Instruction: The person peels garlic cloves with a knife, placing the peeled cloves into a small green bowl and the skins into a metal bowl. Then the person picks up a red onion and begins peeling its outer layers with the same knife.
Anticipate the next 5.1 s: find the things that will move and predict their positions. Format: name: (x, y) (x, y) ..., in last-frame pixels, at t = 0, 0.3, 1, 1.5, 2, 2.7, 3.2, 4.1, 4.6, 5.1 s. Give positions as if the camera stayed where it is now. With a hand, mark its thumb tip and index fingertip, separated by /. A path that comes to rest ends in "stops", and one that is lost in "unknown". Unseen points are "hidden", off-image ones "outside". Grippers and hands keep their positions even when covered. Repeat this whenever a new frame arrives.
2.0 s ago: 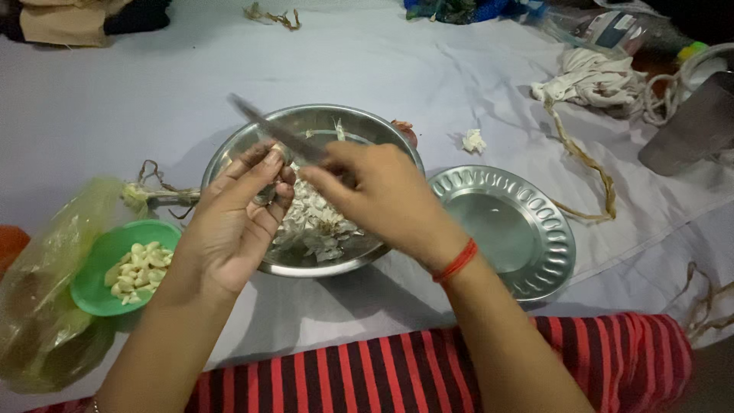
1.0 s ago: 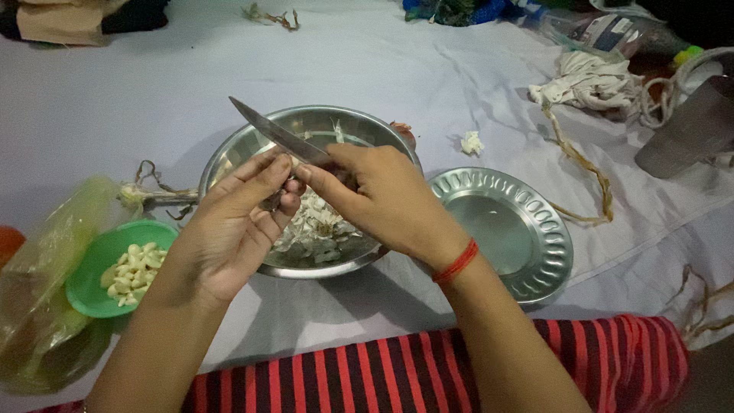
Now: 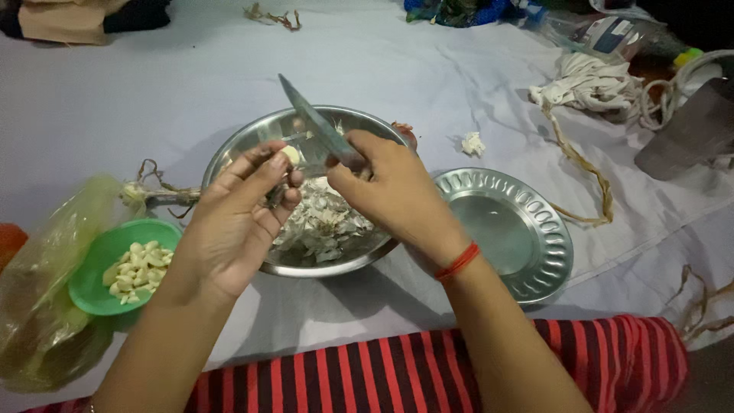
red-handled knife: (338, 146) (343, 139) (339, 142) (343, 146) (353, 146) (338, 150) (370, 138) (312, 153) (305, 152) (307, 145)
garlic clove: (291, 155) (304, 163) (307, 169) (306, 170) (309, 169) (317, 167) (301, 164) stops
left hand: (280, 161)/(283, 152) (292, 168)/(297, 160) (296, 174)/(303, 166) (292, 171)/(303, 161) (295, 175)/(309, 159) (305, 170)/(319, 169) (283, 165)/(302, 152) (294, 176)/(310, 165) (290, 174)/(306, 167) (289, 167)/(302, 157)
right hand: (335, 169)/(338, 169) (323, 165)/(326, 170) (320, 176)/(320, 174) (321, 174)/(321, 175) (326, 171)/(326, 177) (325, 173)/(318, 172) (342, 158)/(343, 152) (307, 169)/(329, 173) (309, 168)/(336, 187) (316, 157)/(333, 183)

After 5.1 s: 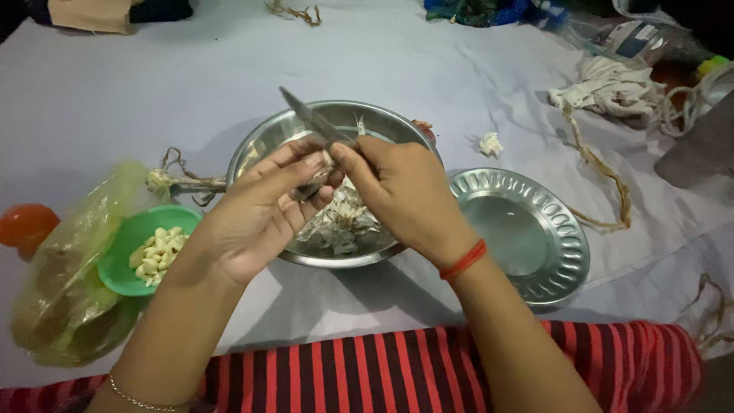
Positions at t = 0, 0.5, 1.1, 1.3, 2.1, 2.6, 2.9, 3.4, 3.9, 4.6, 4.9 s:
red-handled knife: (331, 135) (334, 120) (343, 143) (346, 145) (336, 146) (344, 139) (350, 135) (340, 136) (338, 132) (351, 139) (356, 153)
garlic clove: (326, 159) (323, 152) (322, 151) (322, 151) (322, 155) (322, 152) (318, 149) (324, 153) (324, 153) (312, 149) (318, 157)
left hand: (312, 157)/(325, 148) (315, 159)/(325, 137) (313, 165)/(319, 139) (314, 164)/(318, 134) (316, 163)/(326, 142) (309, 156)/(327, 138) (307, 154)/(323, 142) (313, 160)/(330, 145) (321, 164)/(336, 156) (302, 159)/(309, 139) (305, 158)/(321, 147)
right hand: (340, 148)/(354, 174) (345, 140)/(353, 168) (331, 162)/(360, 188) (331, 163)/(363, 192) (333, 163)/(362, 193) (344, 153)/(375, 195) (347, 146)/(378, 188) (334, 153)/(357, 188) (338, 147)/(367, 186) (358, 153)/(377, 183) (342, 170)/(377, 185)

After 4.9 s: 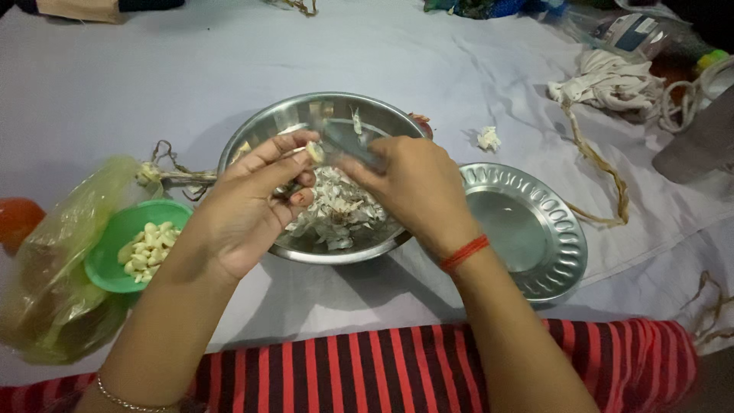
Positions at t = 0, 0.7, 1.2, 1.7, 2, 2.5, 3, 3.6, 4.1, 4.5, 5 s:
red-handled knife: (353, 147) (321, 140) (325, 132) (315, 141) (295, 166) (344, 126) (356, 158) (362, 148) (355, 147) (347, 159) (342, 146)
garlic clove: (314, 151) (313, 156) (317, 152) (310, 152) (281, 133) (144, 226) hidden hidden hidden hidden hidden
garlic clove: hidden hidden hidden hidden hidden hidden hidden (305, 163) (314, 167) (279, 151) (323, 159)
left hand: (301, 152)/(318, 141) (301, 146)/(320, 148) (297, 150)/(319, 144) (296, 148)/(315, 142) (264, 135)/(283, 123) (145, 216)/(149, 208) (258, 149)/(273, 137) (298, 170)/(314, 148) (301, 166)/(324, 153) (266, 142)/(289, 142) (315, 168)/(333, 163)
right hand: (339, 165)/(374, 180) (327, 162)/(336, 178) (325, 158)/(355, 175) (323, 158)/(346, 179) (305, 183)/(327, 198) (344, 141)/(355, 158) (356, 190)/(375, 184) (363, 177)/(368, 167) (347, 171)/(356, 159) (336, 182)/(358, 169) (361, 143)/(357, 181)

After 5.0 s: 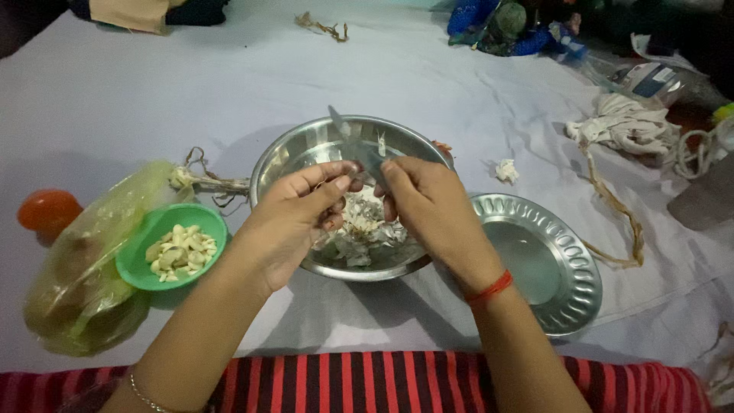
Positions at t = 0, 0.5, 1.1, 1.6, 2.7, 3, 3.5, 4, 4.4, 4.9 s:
red-handled knife: (372, 164) (375, 157) (372, 152) (374, 154) (384, 174) (389, 163) (397, 159) (397, 156) (399, 156) (394, 158)
garlic clove: (351, 174) (363, 172) (360, 169) (358, 171) (339, 164) (357, 171) (354, 171) (363, 171) (355, 174) (365, 171)
left hand: (344, 183)/(359, 179) (356, 177)/(366, 165) (353, 180)/(360, 163) (345, 170)/(354, 170) (337, 168)/(345, 154) (353, 179)/(360, 168) (348, 175)/(352, 168) (353, 183)/(357, 174) (345, 176)/(355, 172) (354, 178)/(371, 168)
right hand: (390, 163)/(382, 198) (370, 165)/(379, 200) (369, 163)/(383, 204) (377, 166)/(363, 194) (379, 194)/(389, 204) (365, 179)/(371, 192) (371, 177)/(372, 189) (375, 180)/(379, 181) (379, 180)/(374, 181) (373, 177)/(366, 179)

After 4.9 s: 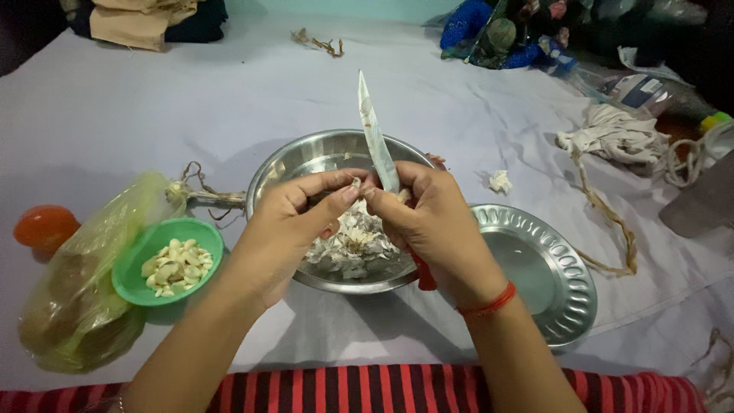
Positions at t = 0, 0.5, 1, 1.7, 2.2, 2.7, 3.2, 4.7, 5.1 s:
red-handled knife: (387, 172) (396, 165) (389, 171) (384, 181) (375, 172) stops
garlic clove: (359, 185) (362, 186) (358, 185) (349, 187) (351, 174) (352, 173) (345, 181) (347, 179) (351, 185)
left hand: (349, 191)/(365, 181) (358, 200)/(361, 179) (344, 190)/(358, 177) (339, 189)/(359, 177) (341, 182)/(362, 172) (345, 187)/(366, 175) (346, 189)/(352, 166) (345, 193)/(352, 174) (348, 199)/(354, 187)
right hand: (367, 190)/(360, 192) (373, 184)/(373, 187) (370, 194)/(366, 194) (380, 201)/(389, 197) (361, 179)/(386, 215) (362, 178)/(390, 214) (359, 179)/(387, 218) (371, 180)/(390, 219) (367, 181)/(382, 224)

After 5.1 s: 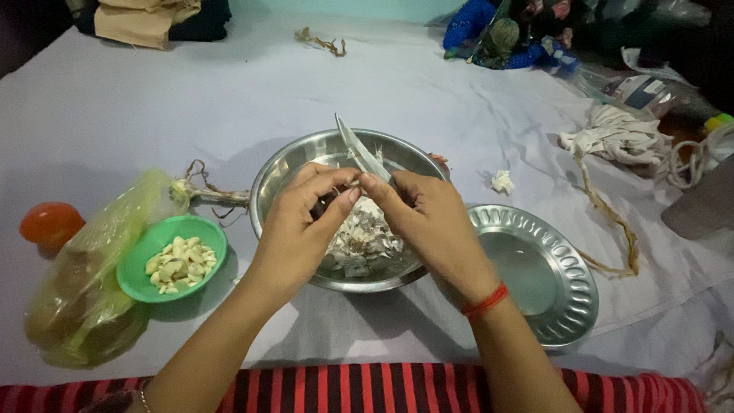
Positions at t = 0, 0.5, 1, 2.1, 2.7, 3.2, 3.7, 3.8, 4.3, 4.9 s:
red-handled knife: (376, 171) (377, 164) (392, 162) (391, 175) (372, 184) (368, 178) (364, 173) (361, 171) (368, 168) (364, 174)
garlic clove: hidden hidden hidden (319, 182) (350, 187) (353, 193) (354, 188) (354, 186) (354, 185) (344, 182)
left hand: (351, 198)/(358, 185) (353, 188)/(357, 170) (209, 204)/(191, 215) (312, 176)/(323, 173) (344, 194)/(355, 184) (345, 204)/(348, 202) (344, 198)/(348, 191) (346, 193)/(350, 187) (345, 193)/(349, 187) (342, 193)/(351, 171)
right hand: (370, 180)/(385, 222) (376, 170)/(384, 216) (386, 170)/(411, 209) (384, 201)/(404, 205) (358, 197)/(382, 211) (369, 182)/(381, 223) (373, 179)/(383, 219) (375, 178)/(383, 218) (376, 177)/(380, 218) (364, 189)/(383, 228)

